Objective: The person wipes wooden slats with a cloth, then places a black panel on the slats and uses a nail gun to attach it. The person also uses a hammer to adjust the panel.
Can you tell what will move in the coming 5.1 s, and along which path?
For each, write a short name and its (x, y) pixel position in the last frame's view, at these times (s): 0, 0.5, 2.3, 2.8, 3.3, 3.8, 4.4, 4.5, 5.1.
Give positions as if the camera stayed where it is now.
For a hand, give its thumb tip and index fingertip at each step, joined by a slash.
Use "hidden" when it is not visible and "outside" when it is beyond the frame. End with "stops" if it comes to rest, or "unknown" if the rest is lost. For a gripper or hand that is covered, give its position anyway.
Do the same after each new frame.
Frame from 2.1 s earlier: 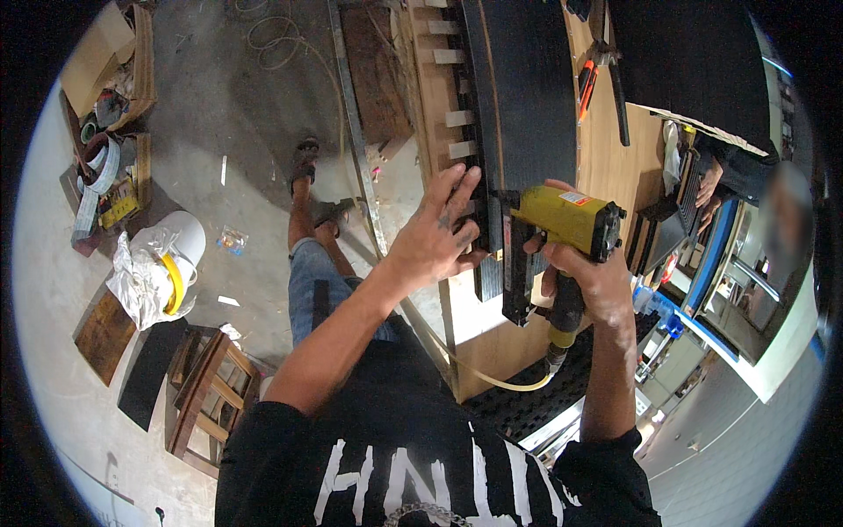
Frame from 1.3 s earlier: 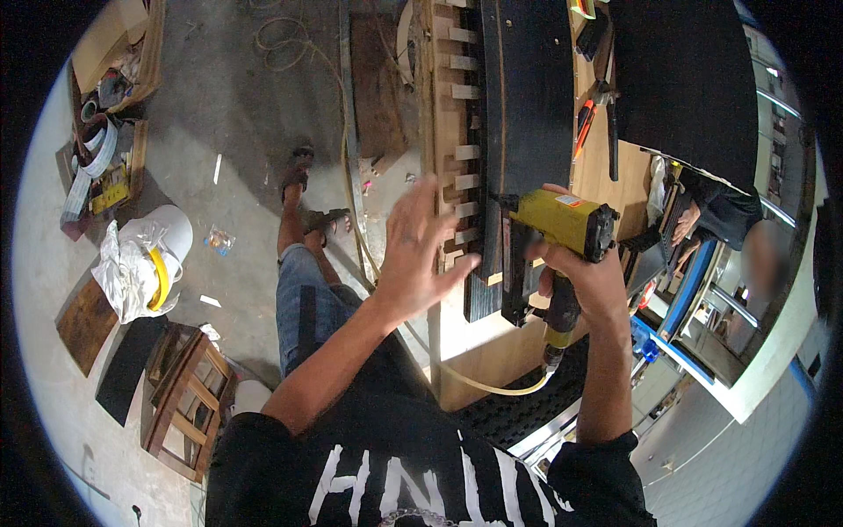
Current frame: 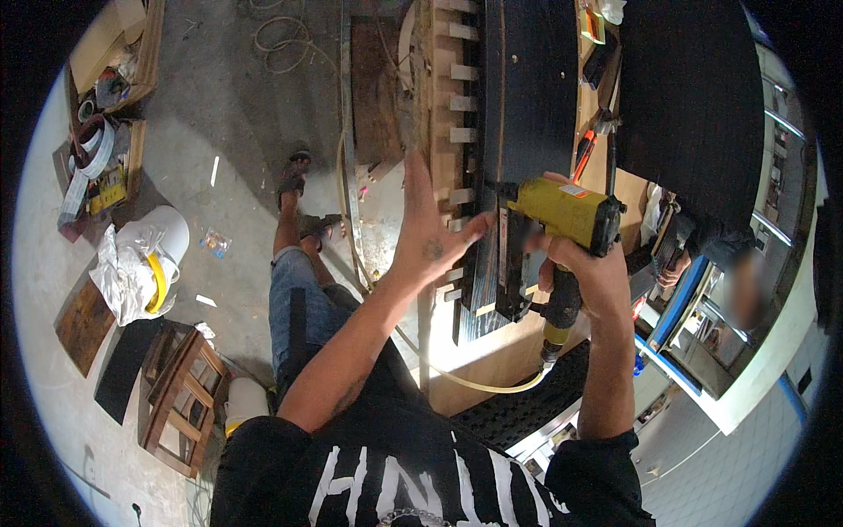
yellow pneumatic nail gun: (558, 224) (566, 193) (577, 75) (571, 43) (564, 32) (572, 20) (564, 9) (563, 9) outside
left hand: (493, 224)/(414, 155) (495, 206)/(415, 135) (504, 125)/(417, 63) (507, 78)/(418, 29) (492, 51)/outside (495, 63)/outside (500, 60)/(413, 1) unknown
right hand: (546, 241)/(547, 180) (550, 212)/(549, 158) (566, 74)/(561, 46) (560, 48)/(551, 20) (558, 44)/(540, 16) (561, 19)/(551, 4) (547, 9)/outside (543, 11)/outside outside

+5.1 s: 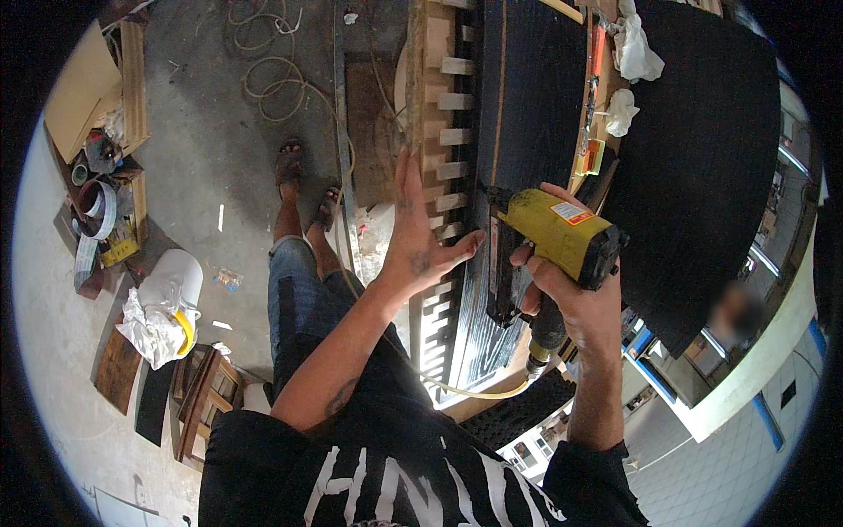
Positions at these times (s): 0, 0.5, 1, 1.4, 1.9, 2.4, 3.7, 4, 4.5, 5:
yellow pneumatic nail gun: (551, 240) (564, 210) (563, 198) (573, 177) (584, 140) (583, 117) (588, 40) (582, 27) (583, 172) (465, 401)
left hand: (487, 243)/(411, 153) (494, 220)/(413, 129) (498, 191)/(406, 103) (496, 194)/(413, 102) (496, 171)/(410, 78) (503, 143)/(414, 52) (502, 82)/outside (481, 79)/outside (464, 14)/outside (460, 70)/(479, 12)
right hand: (530, 257)/(544, 194) (545, 231)/(554, 164) (545, 219)/(555, 153) (553, 193)/(560, 130) (564, 149)/(564, 94) (566, 122)/(568, 71) (584, 40)/(571, 21) (575, 30)/(563, 3) (553, 188)/(581, 126) (448, 401)/(480, 387)

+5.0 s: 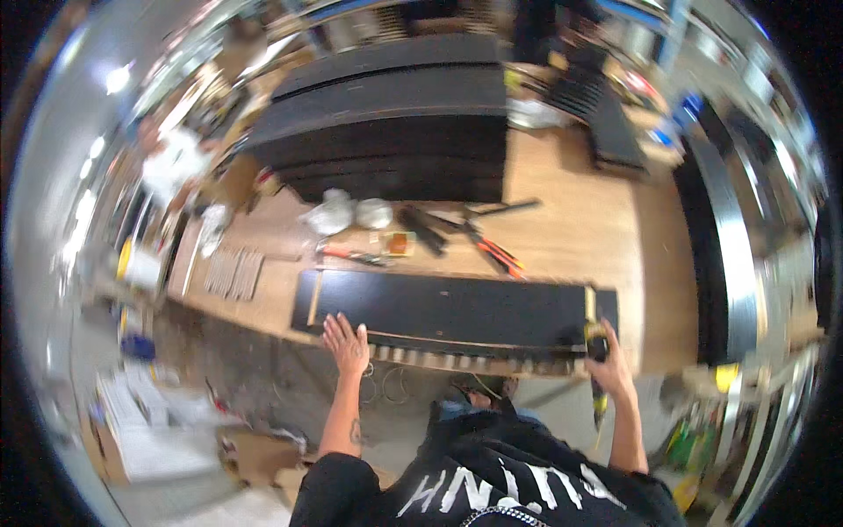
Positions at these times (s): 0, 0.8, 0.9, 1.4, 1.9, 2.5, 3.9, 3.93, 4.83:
yellow pneumatic nail gun: (595, 345) (649, 304) stops
black panel with slats: (450, 308) (450, 308) (450, 308) (435, 303) (430, 301) (467, 259) (367, 287) (367, 287) (377, 301)
left hand: (362, 327)/(338, 315) (451, 353)/(470, 317) (447, 354)/(472, 323) (461, 352)/(484, 333) (451, 353)/(470, 332) (409, 233)/(407, 215) (300, 287)/(292, 279) (301, 287)/(293, 280) (307, 308)/(300, 304)
right hand: (583, 364)/(601, 320) (469, 381)/(482, 361) (451, 383)/(463, 361) (445, 381)/(461, 360) (442, 382)/(458, 362) (573, 295)/(624, 282) (615, 314)/(628, 303) (615, 315)/(629, 303) (573, 305)/(582, 301)

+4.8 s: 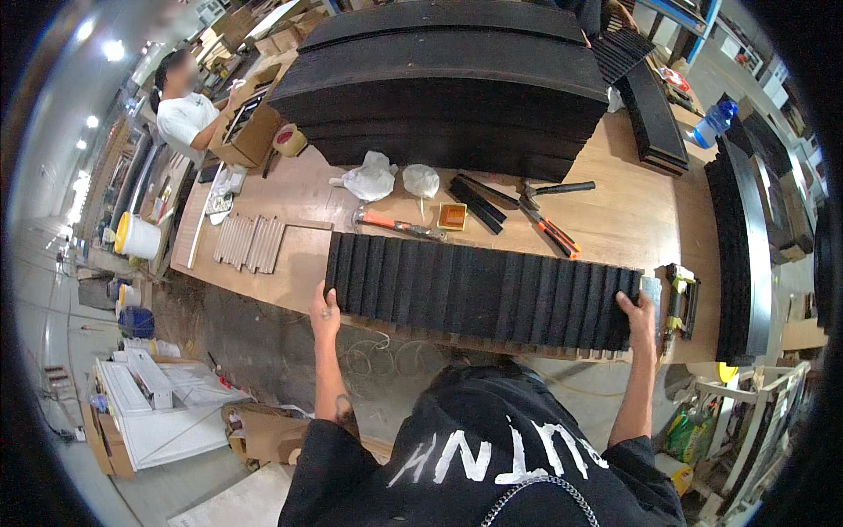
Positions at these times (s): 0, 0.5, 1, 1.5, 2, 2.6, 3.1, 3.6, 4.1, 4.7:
black panel with slats: (481, 292) (469, 303) (432, 294) (418, 292) (413, 289) (413, 286) (427, 279) (422, 284) (433, 289) (469, 299)
claw hammer with black handle: (555, 188) (555, 188) (560, 183) (302, 282) (299, 292) (296, 283) (302, 260) (308, 265) (305, 257) (507, 216)
left hand: (334, 285)/(323, 279) (332, 307)/(331, 309) (343, 303)/(345, 300) (346, 307)/(346, 306) (348, 302)/(340, 310) (347, 301)/(343, 297) (357, 278)/(351, 279) (353, 298)/(346, 296) (352, 294)/(343, 289) (358, 250)/(353, 242)
right hand: (621, 294)/(625, 291) (549, 231)/(553, 214) (579, 192)/(579, 178) (325, 276)/(325, 267) (314, 282)/(317, 279) (307, 271)/(312, 268) (313, 246)/(318, 241) (324, 253)/(327, 247) (324, 250)/(328, 244) (513, 239)/(520, 236)

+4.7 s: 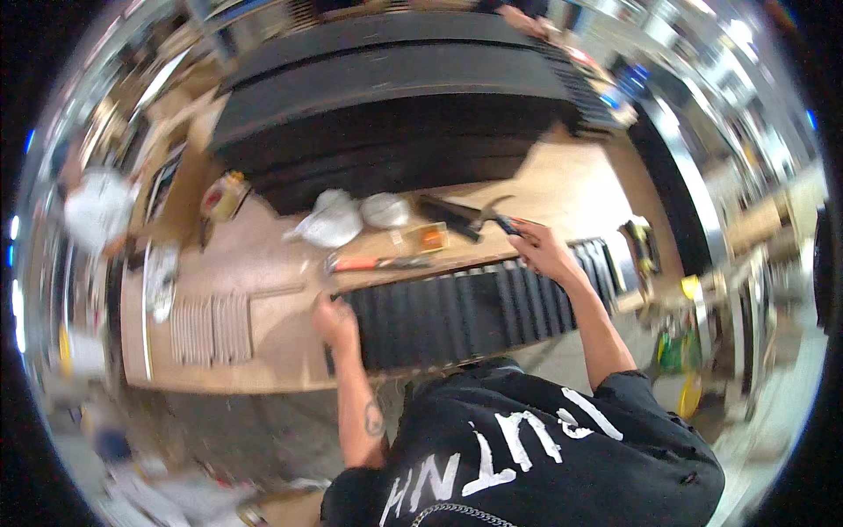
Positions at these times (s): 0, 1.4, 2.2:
black panel with slats: (468, 314) (545, 303) (542, 314)
claw hammer with black handle: (504, 223) (630, 327) (608, 285)
left hand: (338, 302)/(329, 296) (581, 335)/(587, 327) (572, 284)/(578, 273)
right hand: (511, 242)/(510, 238) (626, 332)/(621, 333) (609, 297)/(602, 301)

